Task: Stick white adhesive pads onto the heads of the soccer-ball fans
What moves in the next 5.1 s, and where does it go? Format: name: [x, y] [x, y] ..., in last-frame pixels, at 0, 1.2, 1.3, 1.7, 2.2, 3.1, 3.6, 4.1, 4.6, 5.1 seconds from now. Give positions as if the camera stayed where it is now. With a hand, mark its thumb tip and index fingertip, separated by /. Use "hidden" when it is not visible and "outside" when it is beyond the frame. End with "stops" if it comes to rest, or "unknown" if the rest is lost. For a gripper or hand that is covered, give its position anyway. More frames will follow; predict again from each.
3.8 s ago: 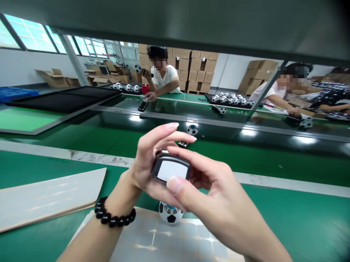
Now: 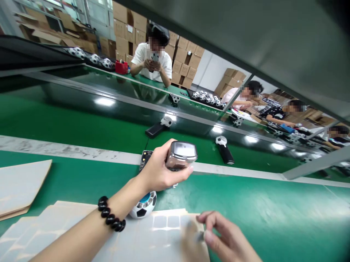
black soccer-ball fan: [179, 155] [172, 164] [172, 164] [172, 165] [173, 167] hidden hidden hidden [190, 126] [198, 137]
black soccer-ball fan: [160, 127] [160, 127] [160, 127] [160, 127] [160, 127] [160, 127] [160, 127] [160, 127] [160, 127] [211, 134]
white adhesive pad: hidden [191, 168] [190, 169] [191, 171] [191, 172] [171, 170] [173, 170] [169, 173] [181, 137] [181, 142]
left hand: [191, 169]/[185, 158] [174, 165]/[179, 155] [175, 165]/[179, 156] [179, 168]/[180, 156] [180, 171]/[179, 158] [172, 169]/[175, 152] [167, 173]/[176, 156] [169, 178]/[176, 157] [167, 148]/[167, 129] [171, 152]/[174, 140]

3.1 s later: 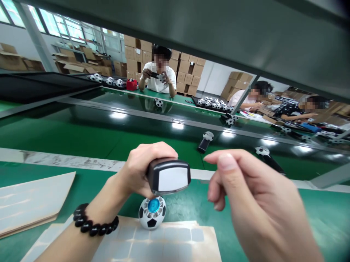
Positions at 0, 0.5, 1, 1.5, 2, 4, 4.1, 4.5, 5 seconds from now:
black soccer-ball fan: [167, 175] [165, 174] [163, 177] [195, 134] [201, 145] stops
black soccer-ball fan: [205, 142] [205, 142] [205, 142] [205, 142] [217, 140] [146, 159] [146, 162] [166, 165] [171, 168]
white adhesive pad: [173, 178] [174, 178] [169, 180] [187, 145] [188, 150] hidden hidden hidden hidden
white adhesive pad: hidden hidden hidden hidden hidden hidden [215, 205] [184, 171] [184, 173]
left hand: [178, 177]/[179, 161] [172, 181]/[180, 165] [174, 186]/[180, 166] [174, 156]/[173, 138] [178, 160]/[181, 148] [190, 169]/[180, 149] [188, 172]/[182, 151] [182, 176]/[184, 158] [182, 177]/[186, 161]
right hand: [222, 152]/[208, 176] [157, 190]/[163, 177] [179, 164]/[170, 172] [187, 146]/[191, 138] [214, 144]/[216, 142] unknown

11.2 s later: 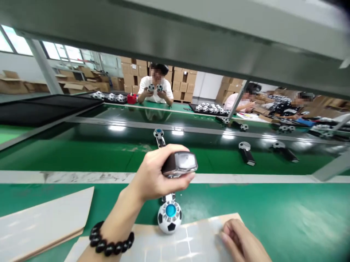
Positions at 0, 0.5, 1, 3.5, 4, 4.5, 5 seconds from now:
black soccer-ball fan: [178, 164] [186, 170] [184, 170] [189, 172] [186, 150] [196, 151] [196, 151]
black soccer-ball fan: [160, 138] [160, 138] [160, 138] [160, 138] [160, 138] [209, 142] [199, 171]
white adhesive pad: [217, 226] [234, 201] [195, 172] [183, 181] [192, 151] hidden hidden
left hand: [188, 169]/[186, 155] [197, 180]/[199, 164] [193, 180]/[196, 161] [193, 194]/[181, 143] [181, 164]/[184, 136] [180, 165]/[182, 154] [187, 159]/[187, 151]
right hand: [215, 230]/[224, 240] [236, 185]/[236, 203] [199, 163]/[206, 174] [179, 175]/[166, 162] [178, 151]/[179, 145] [208, 142]/[209, 140] [213, 220]/[212, 217]

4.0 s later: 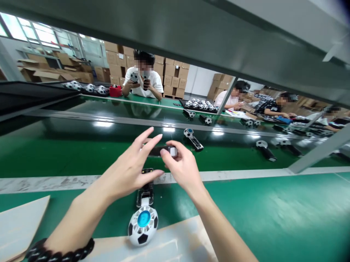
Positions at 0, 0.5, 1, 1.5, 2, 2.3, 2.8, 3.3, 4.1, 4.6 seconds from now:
black soccer-ball fan: [163, 151] [175, 153] stops
black soccer-ball fan: [193, 139] [196, 141] [173, 166] [136, 154] [143, 168] [151, 186] [155, 185] [156, 184] [157, 184] [135, 187]
white adhesive pad: hidden hidden hidden hidden [201, 220] [178, 192] [168, 185] [168, 183] [167, 182] [144, 188]
left hand: [158, 167]/[161, 136] [158, 168]/[162, 155] [165, 162]/[165, 153] [155, 142]/[149, 148] [166, 171]/[150, 158] [175, 199]/[158, 177] [176, 199]/[162, 175] [177, 197]/[163, 174] [176, 197]/[162, 175] [162, 225]/[140, 172]
right hand: [156, 152]/[160, 146] [194, 141]/[196, 139] [193, 228]/[193, 223] [194, 222]/[196, 224] [202, 214]/[209, 227] [156, 187]/[178, 199] [159, 176]/[166, 191] [158, 174]/[164, 190] [156, 173]/[164, 189] [183, 156]/[175, 173]

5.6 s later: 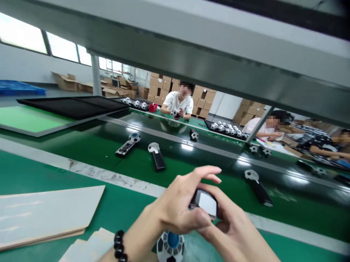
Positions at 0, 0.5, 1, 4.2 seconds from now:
black soccer-ball fan: [202, 204] [203, 164] stops
black soccer-ball fan: [157, 156] [157, 156] [172, 155] [214, 201]
white adhesive pad: [207, 204] [197, 182] hidden hidden
left hand: [215, 238]/[219, 172] [172, 168]/[177, 173] [167, 165]/[177, 161] [221, 211]/[213, 191]
right hand: [188, 214]/[185, 188] [197, 190]/[195, 182] outside [219, 194]/[219, 208]

